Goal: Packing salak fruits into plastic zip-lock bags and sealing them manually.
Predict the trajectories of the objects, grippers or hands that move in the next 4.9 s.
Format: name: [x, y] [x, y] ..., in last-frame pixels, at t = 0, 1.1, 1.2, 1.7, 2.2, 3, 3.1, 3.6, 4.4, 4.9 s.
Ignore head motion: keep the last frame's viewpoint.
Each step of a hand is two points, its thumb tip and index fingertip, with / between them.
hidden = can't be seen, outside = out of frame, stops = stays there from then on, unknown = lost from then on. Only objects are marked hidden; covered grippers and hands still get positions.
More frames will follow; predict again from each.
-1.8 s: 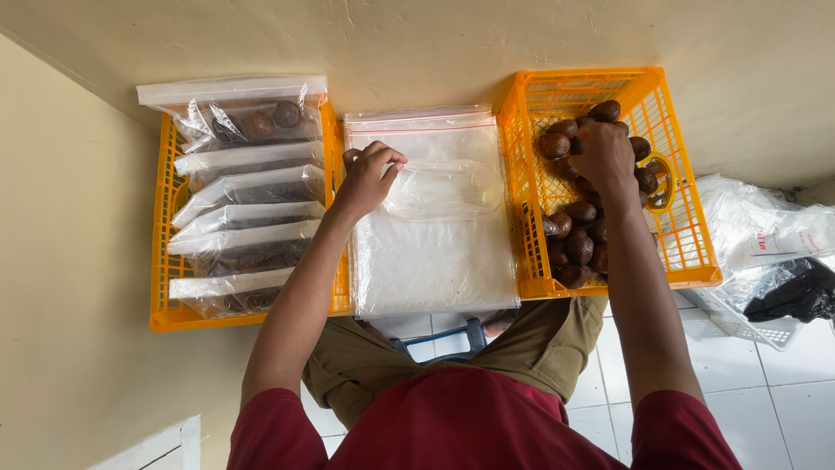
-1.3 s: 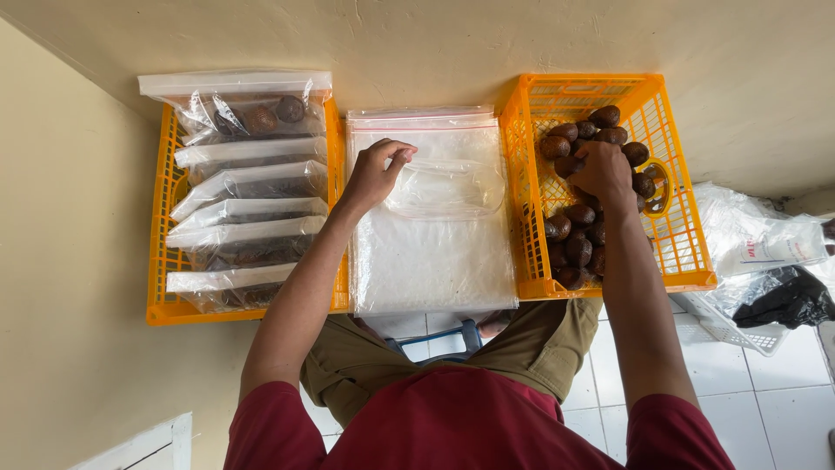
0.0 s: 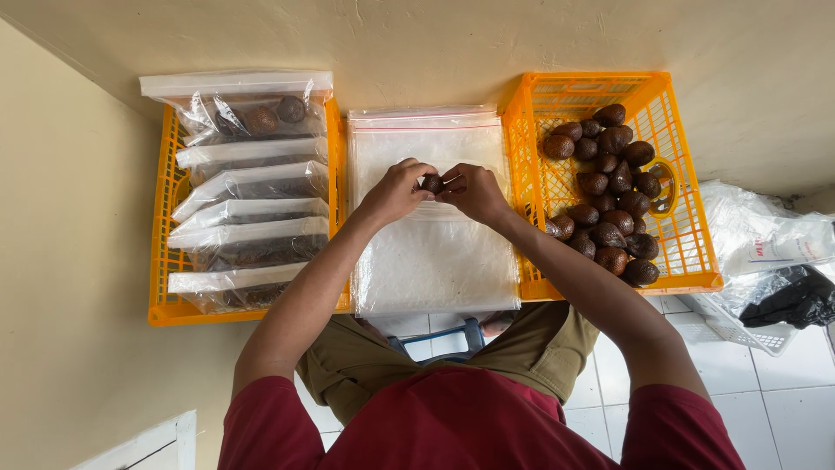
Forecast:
brown salak fruit: [432, 183] [423, 197] [423, 197] [423, 197] [423, 197] [427, 200] [428, 200] [430, 201] [422, 202] [422, 202]
brown salak fruit: [557, 146] [557, 146] [557, 143] [559, 126] [451, 144] [451, 190] [450, 193] [445, 195] stops
brown salak fruit: [568, 132] [568, 132] [568, 132] [568, 132] [568, 132] [568, 132] [568, 132] [568, 132] [563, 131] [531, 116]
left hand: [432, 197]/[436, 172] [421, 156]/[424, 143] [420, 154]/[423, 141] [421, 155]/[423, 141] [443, 172]/[434, 138] [441, 204]/[449, 183] [438, 208]/[447, 190] [423, 208]/[432, 201] [421, 163]/[430, 152] [434, 165]/[437, 148]
right hand: [441, 200]/[443, 181] [577, 141]/[580, 119] [556, 158]/[567, 129] [555, 131]/[573, 121] [474, 154]/[465, 143] [452, 204]/[466, 185] [449, 209]/[460, 192] [448, 208]/[454, 197] [571, 144]/[566, 122] [538, 119]/[547, 107]

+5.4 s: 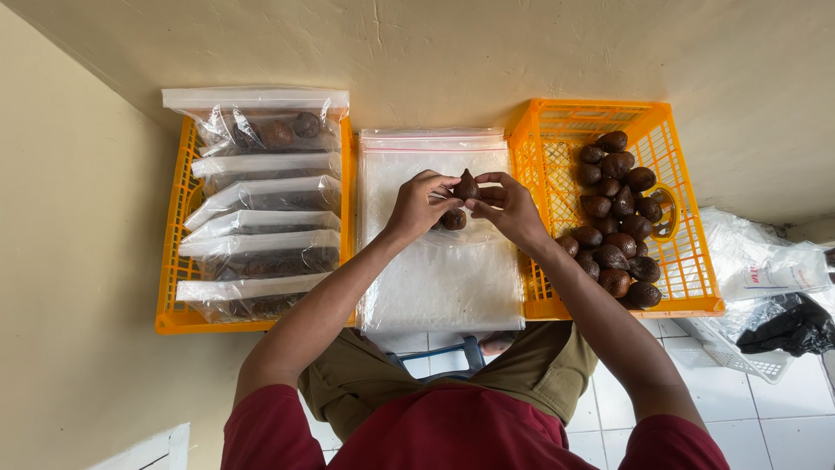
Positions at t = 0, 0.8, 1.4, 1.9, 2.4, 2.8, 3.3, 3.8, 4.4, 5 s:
brown salak fruit: [466, 187] [474, 216] [472, 224] stops
brown salak fruit: [613, 166] [613, 166] hidden hidden [538, 155] [464, 200] [490, 205] [487, 216] stops
left hand: [460, 202]/[459, 179] [446, 205]/[450, 207] [439, 196]/[440, 191] [437, 185]/[440, 181] [454, 196]/[458, 182] [453, 202]/[458, 186] [450, 212]/[454, 200] [422, 201]/[419, 194] [397, 217]/[388, 203] [395, 222]/[392, 202]
right hand: [468, 207]/[478, 181] [478, 226]/[476, 213] [590, 155]/[590, 146] [604, 169]/[618, 153] [521, 167]/[539, 140] [465, 215]/[468, 186] [495, 218]/[491, 196] [500, 228]/[491, 214] [498, 216]/[494, 199] [502, 221]/[505, 204]

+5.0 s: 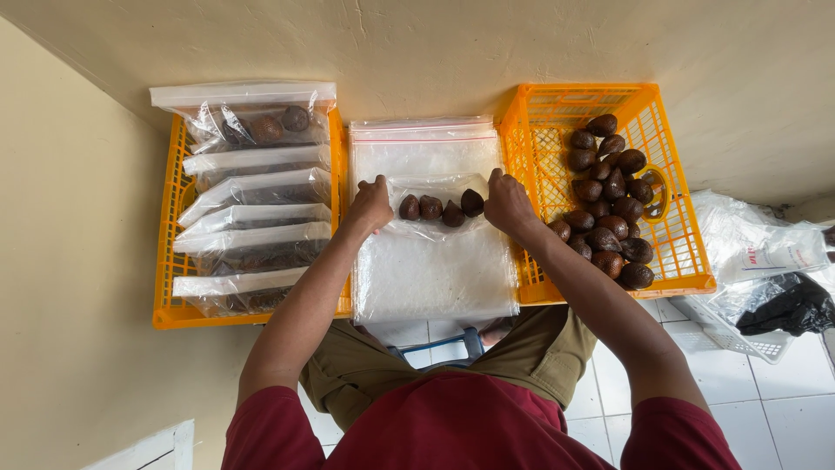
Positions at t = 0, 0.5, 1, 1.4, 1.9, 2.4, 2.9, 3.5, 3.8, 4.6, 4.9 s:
clear zip-lock bag: [440, 206] [441, 187] [445, 186] [447, 190] [445, 171] [441, 182] [439, 179] [450, 188] [448, 188] [448, 185] [452, 175]
brown salak fruit: [410, 208] [412, 190] [415, 197] [417, 202] [416, 185] [414, 200] [407, 195] [420, 208] [420, 212] [416, 210] [418, 199]
brown salak fruit: [431, 208] [435, 192] [441, 198] [444, 204] [440, 185] [441, 197] [434, 191] [445, 204] [445, 210] [441, 207] [444, 196]
brown salak fruit: [453, 214] [463, 196] [470, 199] [474, 205] [470, 186] [468, 197] [461, 190] [475, 201] [472, 207] [468, 209] [470, 197]
brown salak fruit: [472, 202] [484, 193] [491, 196] [496, 201] [493, 183] [491, 192] [485, 186] [497, 200] [495, 200] [491, 212] [493, 197]
left hand: [386, 211]/[383, 192] [362, 185]/[373, 173] [372, 189]/[371, 186] [375, 198]/[381, 197] [350, 149]/[369, 161] [356, 177]/[366, 167] [351, 177]/[359, 167] [385, 180]/[386, 182] [369, 167]/[389, 174] [360, 168]/[369, 156] [370, 166]/[382, 158]
right hand: [493, 207]/[496, 190] [519, 177]/[518, 169] [515, 169]/[511, 175] [525, 176]/[513, 179] [556, 158]/[527, 163] [522, 163]/[526, 156] [521, 161]/[519, 156] [523, 179]/[513, 180] [535, 167]/[518, 169] [532, 161]/[539, 153] [545, 162]/[537, 154]

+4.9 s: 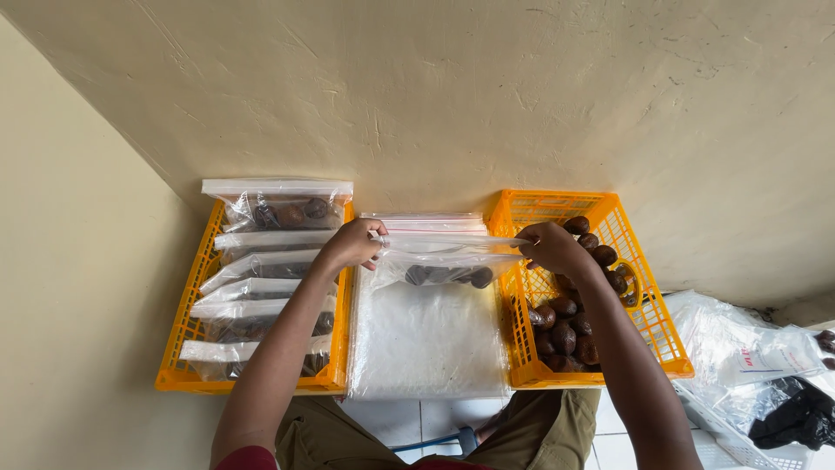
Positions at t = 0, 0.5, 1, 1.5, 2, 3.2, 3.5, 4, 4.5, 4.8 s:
brown salak fruit: [416, 274] [421, 276] [423, 277] [419, 277] [417, 278] [420, 282] [416, 286] [420, 299] [422, 299] [424, 305]
brown salak fruit: [438, 273] [444, 275] [445, 279] [440, 277] [440, 278] [441, 283] [436, 284] [441, 298] stops
brown salak fruit: [461, 274] [467, 275] [470, 278] [463, 276] [463, 278] [463, 280] [459, 281] [466, 297] stops
brown salak fruit: [481, 277] [488, 278] [491, 279] [483, 277] [484, 280] [483, 280] [479, 282] [487, 297] stops
left hand: [376, 246]/[387, 241] [390, 243]/[395, 238] [382, 239]/[391, 232] [374, 237]/[382, 223] [371, 214]/[388, 218] [370, 242]/[386, 237] [383, 240]/[389, 239] [370, 233]/[387, 229] [391, 234]/[388, 218] [374, 239]/[385, 228]
right hand: [523, 248]/[517, 242] [523, 232]/[517, 241] [537, 239]/[527, 235] [527, 237]/[532, 229] [539, 229]/[531, 227] [545, 237]/[534, 228] [536, 234]/[527, 232] [567, 246]/[541, 235] [540, 242]/[534, 229] [550, 240]/[552, 225]

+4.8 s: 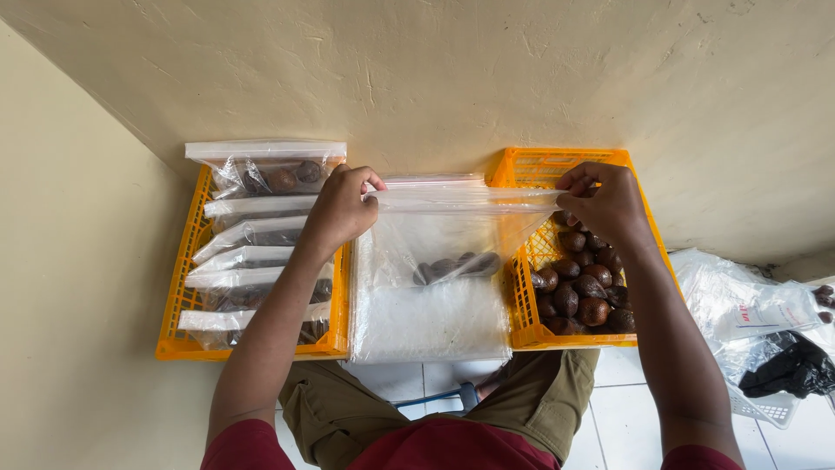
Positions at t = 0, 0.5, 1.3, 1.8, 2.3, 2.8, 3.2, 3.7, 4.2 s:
clear zip-lock bag: [458, 234] [460, 220] [463, 227] [459, 219] [464, 215] stops
left hand: [369, 205]/[381, 193] [361, 174]/[384, 176] [370, 192]/[376, 185] [377, 190]/[373, 187] [364, 178]/[372, 170] [379, 178]/[380, 160] [366, 168]/[374, 159] [413, 226]/[408, 179] [375, 187]/[360, 179]
right hand: [557, 203]/[559, 187] [572, 198]/[557, 195] [577, 196]/[578, 185] [561, 189]/[550, 187] [586, 190]/[564, 175] [568, 174]/[575, 165] [583, 177]/[577, 168] [600, 177]/[565, 176] [601, 191]/[592, 188]

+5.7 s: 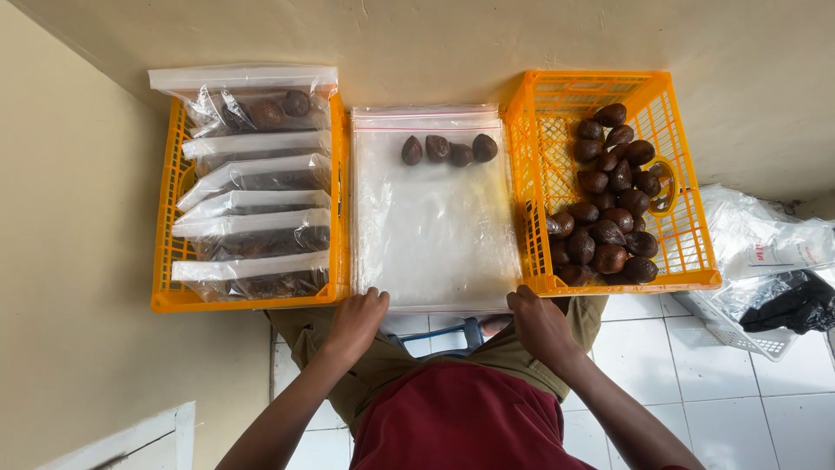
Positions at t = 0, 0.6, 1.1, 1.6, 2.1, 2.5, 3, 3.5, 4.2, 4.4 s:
left hand: [367, 311]/[375, 316] [438, 201]/[426, 170] [427, 197]/[422, 175] [432, 196]/[432, 173] [430, 211]/[430, 189] [432, 227]/[434, 204] [432, 272]/[436, 251] [430, 269]/[429, 266] [442, 270]/[427, 279] [438, 265]/[428, 257]
right hand: [524, 313]/[515, 313] [451, 192]/[468, 165] [447, 197]/[463, 168] [438, 196]/[439, 170] [437, 212]/[434, 186] [440, 228]/[436, 202] [441, 274]/[434, 246] [448, 315]/[445, 307] [468, 295]/[467, 300] [474, 247]/[472, 250]

